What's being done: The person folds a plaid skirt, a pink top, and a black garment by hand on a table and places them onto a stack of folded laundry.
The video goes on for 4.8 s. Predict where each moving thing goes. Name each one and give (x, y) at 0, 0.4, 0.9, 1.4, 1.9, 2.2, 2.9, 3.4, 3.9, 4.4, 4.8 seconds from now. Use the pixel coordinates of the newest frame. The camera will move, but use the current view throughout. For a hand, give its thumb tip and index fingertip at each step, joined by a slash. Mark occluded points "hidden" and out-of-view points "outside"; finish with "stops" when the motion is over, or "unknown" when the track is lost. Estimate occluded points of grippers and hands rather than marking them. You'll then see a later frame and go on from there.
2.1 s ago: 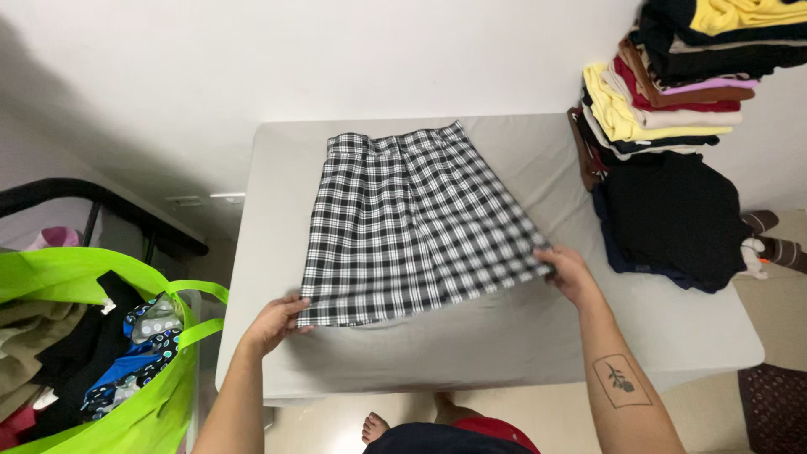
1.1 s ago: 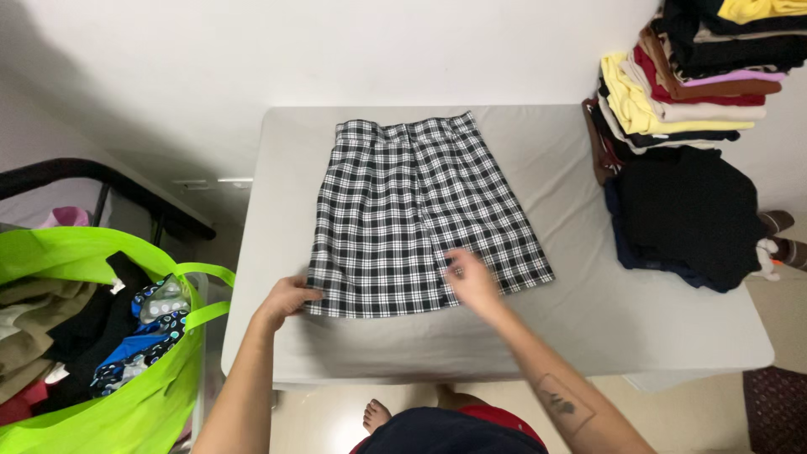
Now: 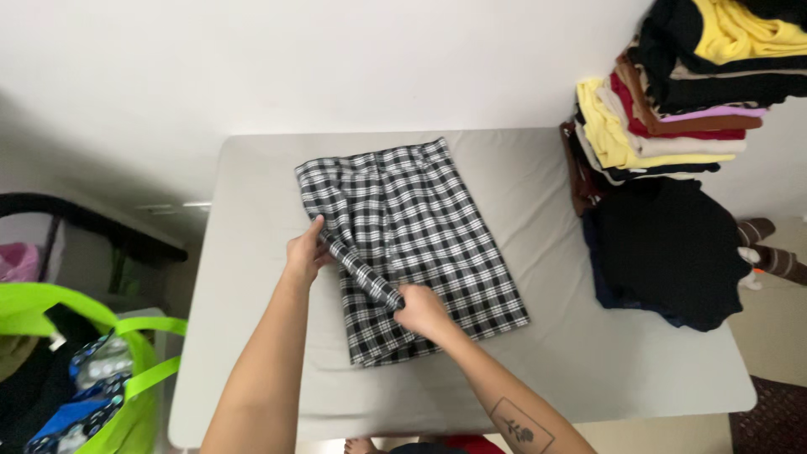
black and white plaid skirt: (410, 250) (433, 248) (454, 253) (449, 250) (450, 251) (449, 260) (433, 277) (432, 276) (437, 269) (440, 264) (441, 248)
left hand: (320, 222)/(322, 234) (371, 176)/(354, 151) (476, 194)/(478, 168) (447, 288)/(441, 257) (415, 296)/(405, 268) (401, 309)/(399, 276) (421, 251)/(407, 216) (414, 227)/(403, 201) (358, 329)/(387, 306) (377, 330)/(399, 316) (385, 298)/(389, 287)
right hand: (402, 312)/(399, 301) (437, 302)/(430, 296) (514, 308)/(508, 300) (516, 286)/(524, 261) (504, 286)/(518, 265) (513, 313)/(512, 292) (431, 235)/(440, 203) (447, 211)/(454, 189) (528, 308)/(507, 286) (513, 320)/(488, 305) (512, 308)/(498, 296)

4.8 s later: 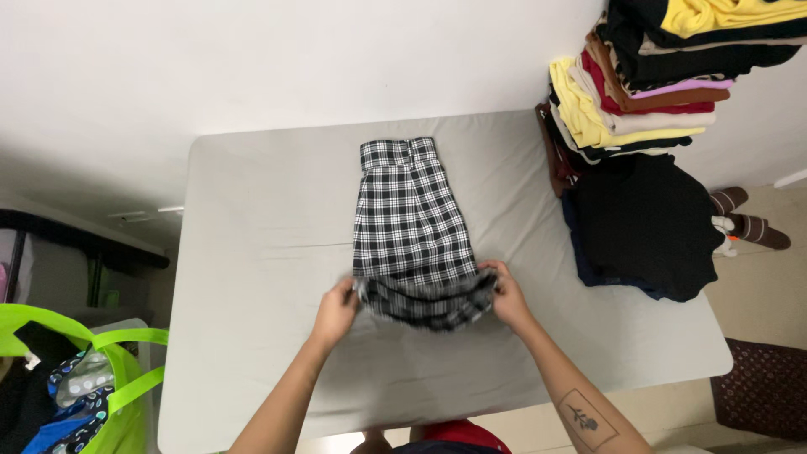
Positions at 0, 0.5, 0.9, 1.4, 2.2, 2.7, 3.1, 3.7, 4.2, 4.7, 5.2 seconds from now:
black and white plaid skirt: (414, 240) (412, 227) (411, 222) (402, 218) (400, 218) (404, 224) (407, 230) (407, 260) stops
left hand: (358, 295)/(363, 284) (377, 272)/(347, 254) (369, 258)/(360, 252) (346, 237)/(341, 241) (394, 269)/(397, 241) (400, 274)/(393, 244) (416, 284)/(415, 257) (382, 250)/(352, 253) (381, 267)/(367, 255) (362, 232)/(359, 253) (353, 239)/(349, 250)
right hand: (490, 295)/(475, 283) (463, 280)/(480, 254) (475, 254)/(475, 263) (465, 222)/(466, 231) (448, 235)/(444, 227) (420, 172)/(422, 175) (441, 208)/(426, 189) (459, 260)/(447, 249) (447, 243)/(458, 252) (442, 226)/(453, 236) (444, 231)/(458, 220)

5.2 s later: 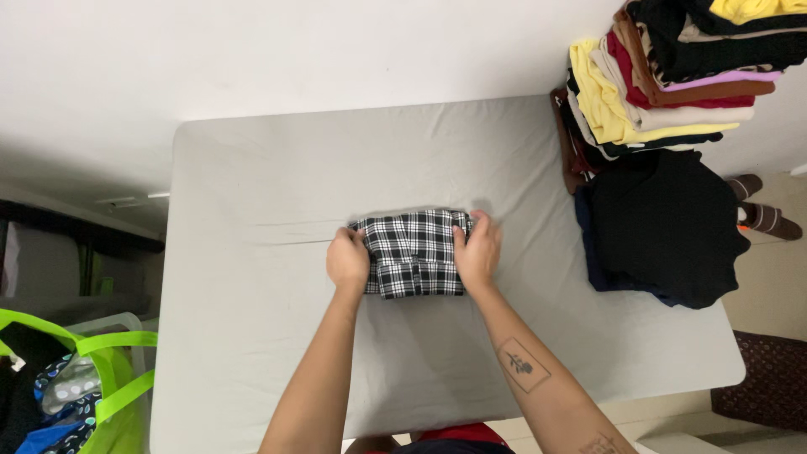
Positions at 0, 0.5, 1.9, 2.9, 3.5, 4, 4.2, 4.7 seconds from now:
black and white plaid skirt: (414, 253) (432, 252) (685, 282) outside outside outside outside hidden
left hand: (361, 231)/(356, 242) (383, 246)/(374, 257) (531, 268)/(527, 230) (648, 240)/(626, 198) (645, 224)/(623, 183) (453, 284)/(446, 240) (333, 362)/(325, 322) outside
right hand: (457, 225)/(472, 214) (407, 318)/(419, 251) (627, 264)/(597, 250) (737, 225)/(792, 207) (671, 193)/(695, 167) (494, 258)/(488, 230) (389, 315)/(373, 294) (225, 436)/(201, 428)

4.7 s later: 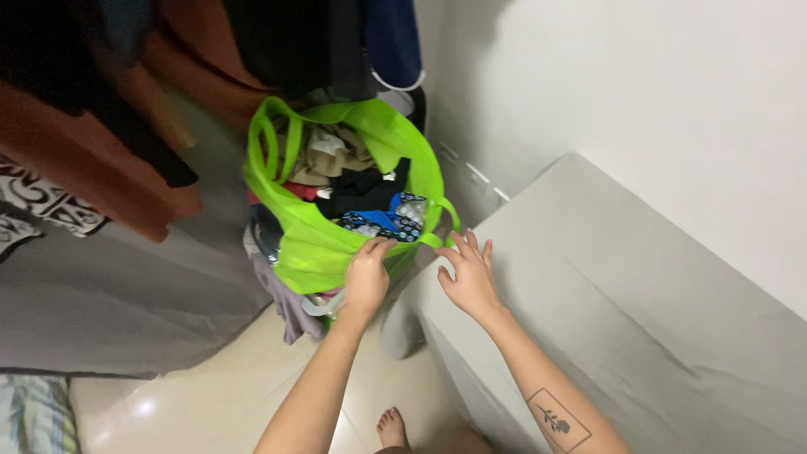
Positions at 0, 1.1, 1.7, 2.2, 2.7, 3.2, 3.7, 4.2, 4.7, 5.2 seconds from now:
pink top: (298, 192) (298, 192) (298, 192) (298, 192) (298, 192) (298, 192) (298, 192) (321, 190) (335, 174) (372, 189)
blue and black patterned garment: (388, 221) (394, 211) (380, 160) (382, 146) (370, 121) stops
black garment with white tag: (363, 192) (363, 192) (363, 192) (363, 192) (384, 177) (382, 175) (369, 176) (419, 193) stops
left hand: (377, 261)/(392, 242) (342, 224)/(353, 211) (344, 223)/(355, 210) (342, 221)/(354, 210) (329, 230)/(341, 213) (330, 230)/(342, 213) (328, 232)/(340, 215) (331, 228)/(343, 214) (331, 233)/(343, 217) (336, 231)/(347, 221)
right hand: (442, 271)/(438, 253) (407, 207)/(403, 199) (381, 196)/(374, 185) (370, 211)/(375, 211) (359, 221)/(359, 196) (348, 226)/(337, 203) (379, 185)/(377, 188) (347, 195)/(350, 200) (356, 174)/(352, 182) (427, 212)/(432, 213)

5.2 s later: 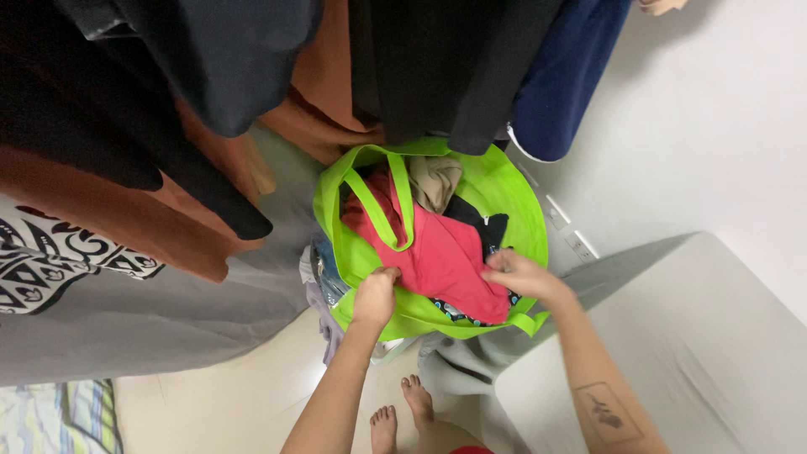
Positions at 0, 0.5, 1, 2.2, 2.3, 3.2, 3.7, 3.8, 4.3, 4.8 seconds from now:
pink top: (435, 252) (437, 240) (593, 240) outside outside outside (710, 446) (713, 442) (707, 425) (690, 412)
left hand: (386, 285)/(399, 273) (399, 289)/(401, 274) (486, 271)/(449, 215) outside outside (668, 372)/(665, 370) (620, 360)/(612, 357) (639, 344)/(631, 343) (639, 381)/(641, 352) (609, 375)/(593, 367)
right hand: (488, 275)/(490, 271) (462, 237)/(481, 237) (729, 238)/(690, 196) outside outside outside outside outside outside outside

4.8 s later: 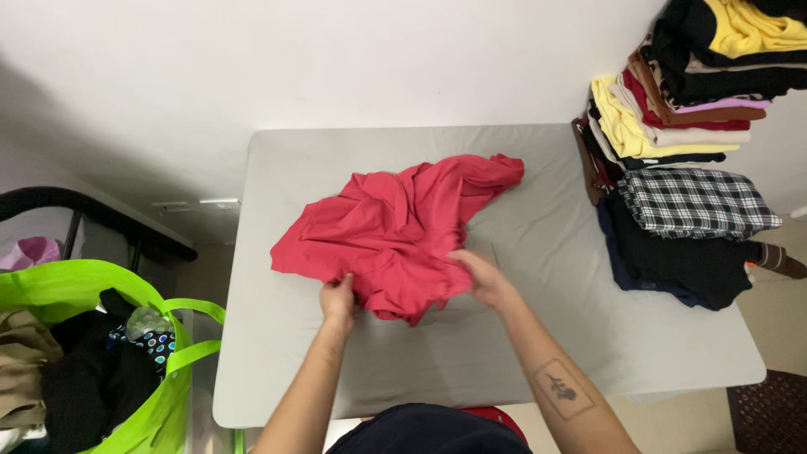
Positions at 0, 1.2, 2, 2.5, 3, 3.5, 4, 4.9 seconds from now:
pink top: (393, 233) (395, 245) (451, 153) (447, 216) (439, 207) (436, 205) (450, 223) (447, 223)
left hand: (350, 272)/(347, 275) (310, 244)/(317, 246) (292, 89)/(286, 141) (345, 172)/(353, 168) (358, 230)/(324, 237) (370, 241)/(371, 239) (296, 199)/(302, 188) (326, 226)/(331, 213)
right hand: (453, 255)/(444, 253) (426, 322)/(436, 293) (625, 41)/(607, 37) (544, 109)/(539, 106) (524, 213)/(521, 215) (513, 267)/(509, 256) (597, 222)/(586, 214) (576, 210)/(559, 210)

